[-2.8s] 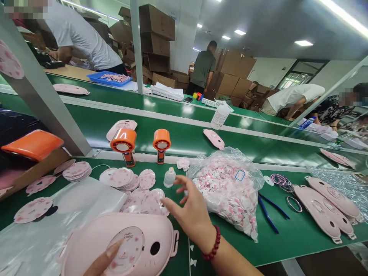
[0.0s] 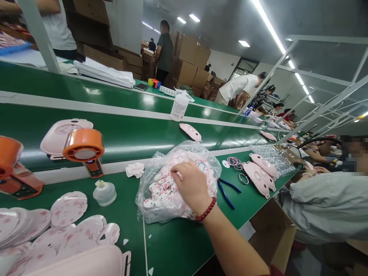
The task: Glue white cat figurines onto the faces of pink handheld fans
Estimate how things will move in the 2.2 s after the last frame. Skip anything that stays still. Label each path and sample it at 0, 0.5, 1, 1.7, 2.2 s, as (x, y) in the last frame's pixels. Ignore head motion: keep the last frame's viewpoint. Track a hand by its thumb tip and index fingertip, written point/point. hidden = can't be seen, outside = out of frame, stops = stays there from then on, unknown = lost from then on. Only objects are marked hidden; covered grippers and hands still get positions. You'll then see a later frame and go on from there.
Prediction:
right hand: (171, 174)/(168, 175) (164, 179)/(164, 183) outside outside outside

